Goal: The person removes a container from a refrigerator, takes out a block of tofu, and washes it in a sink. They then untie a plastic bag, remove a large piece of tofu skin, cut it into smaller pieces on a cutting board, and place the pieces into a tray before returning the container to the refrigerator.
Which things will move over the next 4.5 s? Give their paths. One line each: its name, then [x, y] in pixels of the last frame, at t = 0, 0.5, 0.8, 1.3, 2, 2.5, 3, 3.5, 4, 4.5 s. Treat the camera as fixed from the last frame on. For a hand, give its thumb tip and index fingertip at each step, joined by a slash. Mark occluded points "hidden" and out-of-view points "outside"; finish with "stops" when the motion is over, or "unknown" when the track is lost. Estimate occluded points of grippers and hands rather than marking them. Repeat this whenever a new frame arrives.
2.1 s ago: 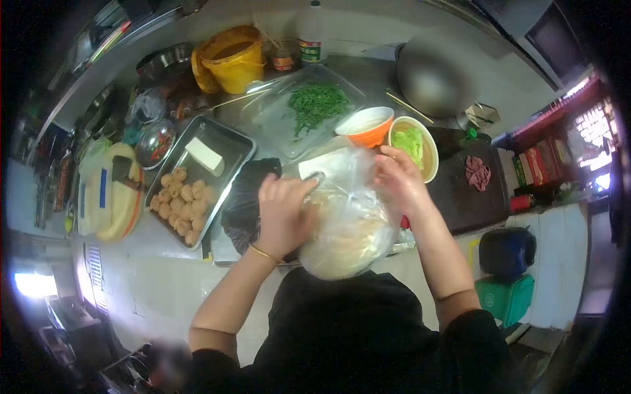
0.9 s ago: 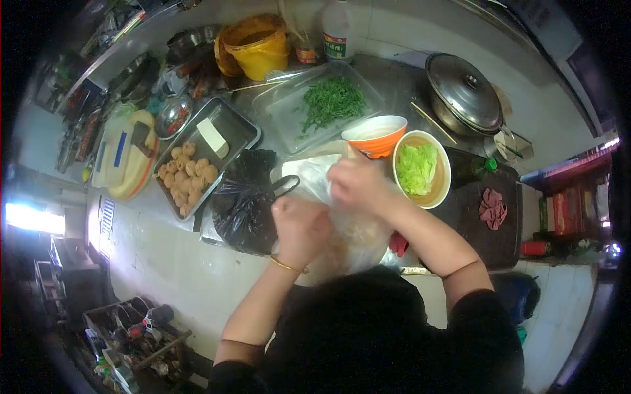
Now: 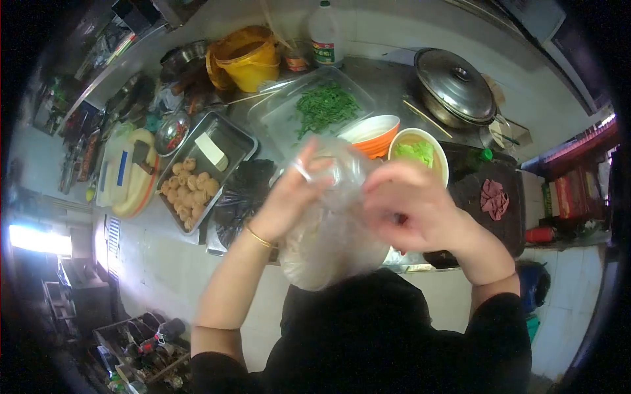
large clear plastic bag of food: [330, 225] [326, 215] [324, 228] [317, 223] [303, 227] [313, 225] stops
translucent plastic tofu bag: [310, 181] [310, 181] [310, 181] [282, 188] [222, 121] [131, 202] [86, 199] [90, 173] [94, 171] [94, 170]
small white tofu block: [308, 177] [308, 177] [308, 177] [276, 183] [221, 112] [130, 195] [84, 194] [86, 165] [94, 164] hidden
large pale tofu slab: hidden hidden hidden hidden [199, 145] [122, 224] [84, 216] [89, 182] [93, 174] hidden
left hand: [326, 179]/[316, 142] [283, 170]/[277, 158] [283, 197]/[284, 170] [254, 192]/[266, 163] [216, 200]/[216, 182] [176, 260]/[176, 252] [120, 292]/[120, 288] [91, 231]/[91, 227] [94, 172]/[94, 167] [99, 165]/[100, 161]
right hand: [377, 215]/[384, 209] [336, 183]/[331, 152] [320, 190]/[311, 176] [326, 163]/[324, 166] [230, 6]/[242, 17] [107, 128]/[108, 129] [61, 156]/[61, 153] [82, 142]/[82, 138] [100, 148]/[101, 147] [97, 162]/[97, 157]

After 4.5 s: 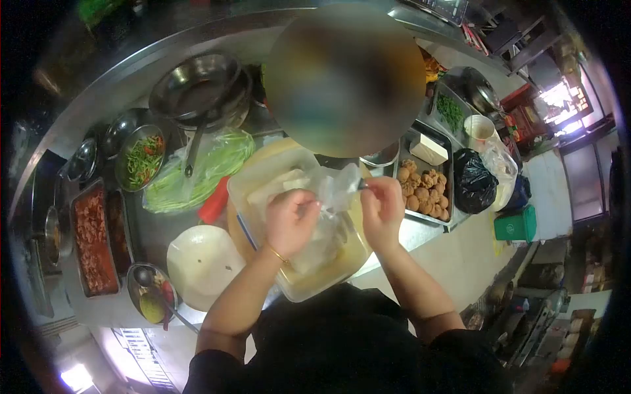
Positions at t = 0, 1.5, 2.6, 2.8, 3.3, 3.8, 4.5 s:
translucent plastic tofu bag: [317, 225] [317, 231] [332, 235] [334, 237] [328, 241] [321, 240] [318, 227]
left hand: [319, 208]/[315, 200] [315, 231]/[309, 224] [326, 227]/[326, 223] [328, 227]/[327, 223] [300, 235]/[297, 236] [304, 241]/[303, 210] [199, 128]/[204, 126]
right hand: [365, 193]/[367, 182] [325, 214]/[332, 214] [346, 213]/[344, 209] [343, 218]/[342, 216] [365, 195]/[361, 193] [356, 233]/[356, 221] [400, 270]/[399, 266]

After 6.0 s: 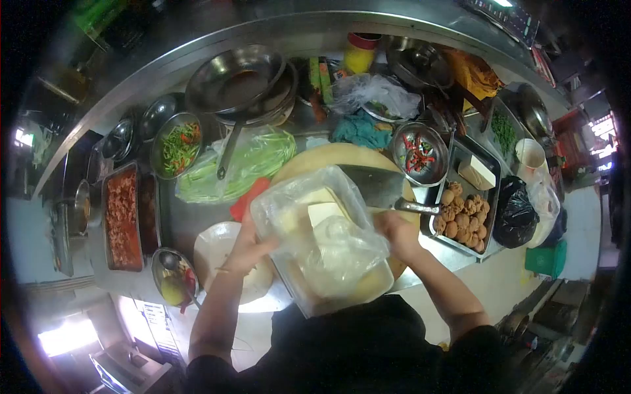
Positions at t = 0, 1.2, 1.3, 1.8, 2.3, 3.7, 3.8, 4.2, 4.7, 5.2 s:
translucent plastic tofu bag: [320, 236] [319, 247] [319, 247] [319, 247] [319, 247] [315, 244] [313, 244] [308, 245] [305, 240] [301, 214]
clear plastic container with blue clips: [321, 241] [319, 247] [319, 247] [319, 247] [319, 247] [319, 247] [319, 247] [313, 242] [313, 235] [309, 208]
small white tofu block: [328, 225] [342, 285] [342, 285] [325, 265] [352, 256] [382, 259] stops
large pale tofu slab: [317, 238] [311, 246] [311, 246] [311, 246] [311, 246] [311, 246] [311, 246] [311, 246] [309, 239] [310, 214]
cleaver with a wooden handle: [380, 190] [380, 190] [380, 190] [380, 190] [380, 190] [452, 193] [452, 190] [318, 227] [310, 209] [313, 185]
left hand: [281, 238]/[264, 195] [314, 370]/[279, 349] outside/[269, 380] outside outside [311, 197]/[317, 183] [310, 201]/[316, 186] [334, 324]/[325, 296] [333, 303]/[332, 292] [330, 281]/[325, 270]
right hand: [379, 231]/[378, 217] [402, 290]/[397, 282] [412, 271]/[412, 260] [315, 259]/[320, 214] [364, 253]/[359, 193] [469, 230]/[471, 212] [468, 238]/[475, 217] [384, 246]/[377, 226] [370, 224]/[362, 203] [350, 187]/[350, 168]

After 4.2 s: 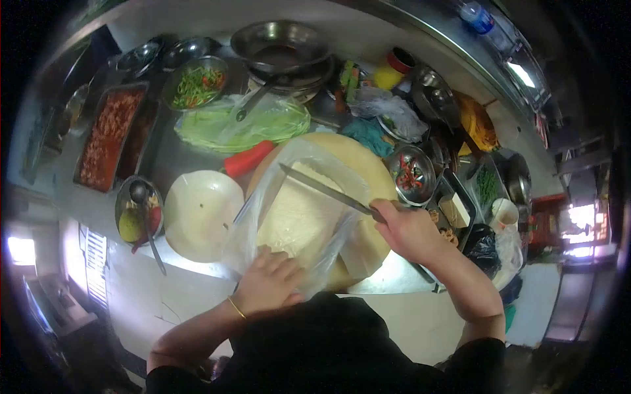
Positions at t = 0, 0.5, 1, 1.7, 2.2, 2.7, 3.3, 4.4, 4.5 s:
translucent plastic tofu bag: [294, 217] [292, 211] [298, 184] [301, 188] [307, 197] [307, 190] stops
clear plastic container with blue clips: [299, 217] [300, 209] [306, 182] [309, 186] stops
large pale tofu slab: [300, 215] [299, 210] [308, 187] [316, 189] stops
cleaver with a wooden handle: [325, 189] [317, 175] [325, 156] [339, 175] [333, 168] [326, 178] [334, 187] [314, 191] [314, 192]
left hand: [303, 301]/[301, 269] [306, 280]/[309, 266] [309, 255]/[309, 242] [313, 253]/[311, 250] [290, 204]/[282, 172] [309, 254]/[311, 246] [313, 254]/[311, 252] [295, 269]/[298, 249] [300, 267]/[301, 255]
right hand: [379, 226]/[378, 205] [372, 203]/[370, 182] [363, 166]/[366, 151] [373, 161]/[385, 153] [377, 201]/[383, 180] [363, 202]/[368, 185] [358, 177]/[372, 176] [355, 223]/[359, 204] [354, 226]/[360, 210]

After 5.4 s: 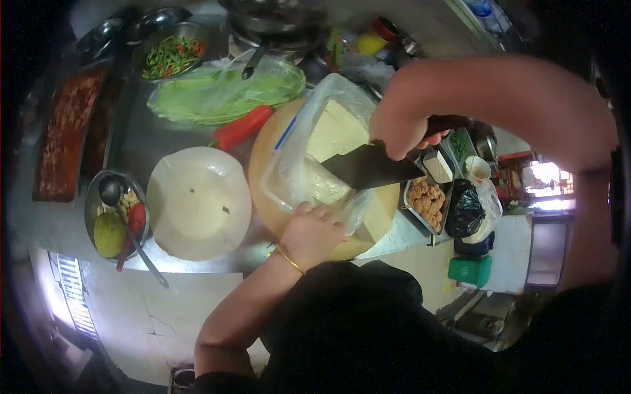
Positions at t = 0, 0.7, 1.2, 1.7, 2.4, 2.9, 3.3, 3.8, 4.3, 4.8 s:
translucent plastic tofu bag: [317, 158] [320, 153] [336, 155] [316, 160] [306, 166] [300, 175] [337, 179] [357, 180] [313, 220] [272, 383]
clear plastic container with blue clips: [320, 156] [323, 152] [336, 155] [316, 160] [306, 166] [300, 175] [337, 179] [357, 180] [313, 220] [272, 383]
small white tofu block: [376, 219] [376, 219] [378, 209] [329, 109] [297, 122] [281, 126] [333, 128] [367, 138] [332, 185] [265, 355]
small white tofu block: [438, 166] [438, 166] [438, 166] [438, 166] [434, 161] [440, 161] [415, 174] [348, 168] [313, 209] [263, 367]
large pale tofu slab: [327, 153] [320, 152] [337, 154] [314, 167] [306, 183] [302, 186] [340, 190] [355, 203] [312, 240] outside
cleaver with a wooden handle: [370, 166] [380, 154] [380, 147] stops
left hand: [340, 239]/[334, 232] [338, 243]/[334, 238] [283, 198]/[281, 158] [270, 187]/[255, 151] [257, 212]/[245, 190] [273, 225]/[249, 209] [310, 229]/[284, 204] [316, 190]/[309, 174] [284, 237]/[291, 224] outside/[241, 379]
right hand: [405, 147]/[420, 141] [395, 204]/[399, 183] [378, 209]/[384, 179] [333, 133]/[330, 84] [438, 163]/[450, 154] [448, 170]/[450, 168] [441, 188]/[433, 164] [400, 242]/[410, 226] [373, 344]/[378, 337] [326, 380]/[330, 374]

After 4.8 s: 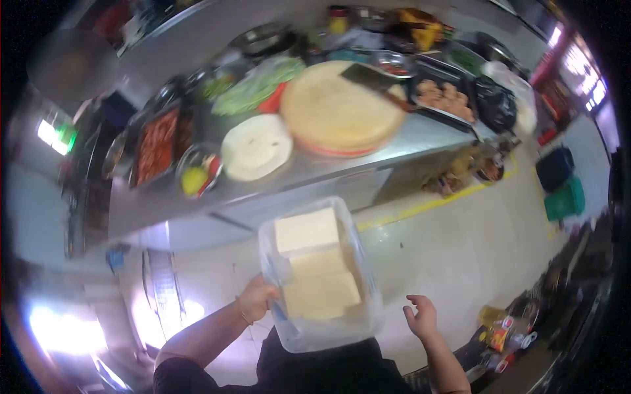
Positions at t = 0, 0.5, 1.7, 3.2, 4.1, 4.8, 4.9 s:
translucent plastic tofu bag: [318, 274] [209, 323] [313, 261] hidden hidden hidden hidden
clear plastic container with blue clips: [318, 274] [209, 323] [313, 261] hidden hidden hidden hidden
small white tofu block: [307, 230] [197, 304] [308, 230] hidden hidden hidden hidden
small white tofu block: [315, 266] [210, 320] [316, 252] hidden hidden hidden hidden
large pale tofu slab: [321, 294] [213, 338] [312, 274] hidden hidden hidden hidden
steel refrigerator door: [301, 205] [301, 205] [399, 257] [408, 220] [343, 243] hidden hidden
left hand: [277, 287]/[286, 270] [192, 345]/[189, 330] [283, 268]/[289, 254] [312, 184]/[310, 172] [291, 305]/[291, 292] [196, 235]/[198, 233] [197, 231]/[201, 231]
right hand: [404, 305]/[407, 295] [231, 238]/[225, 230] [385, 318]/[397, 305] [360, 220]/[369, 209] [305, 295]/[326, 282] [253, 213]/[270, 205] [256, 214]/[271, 206]

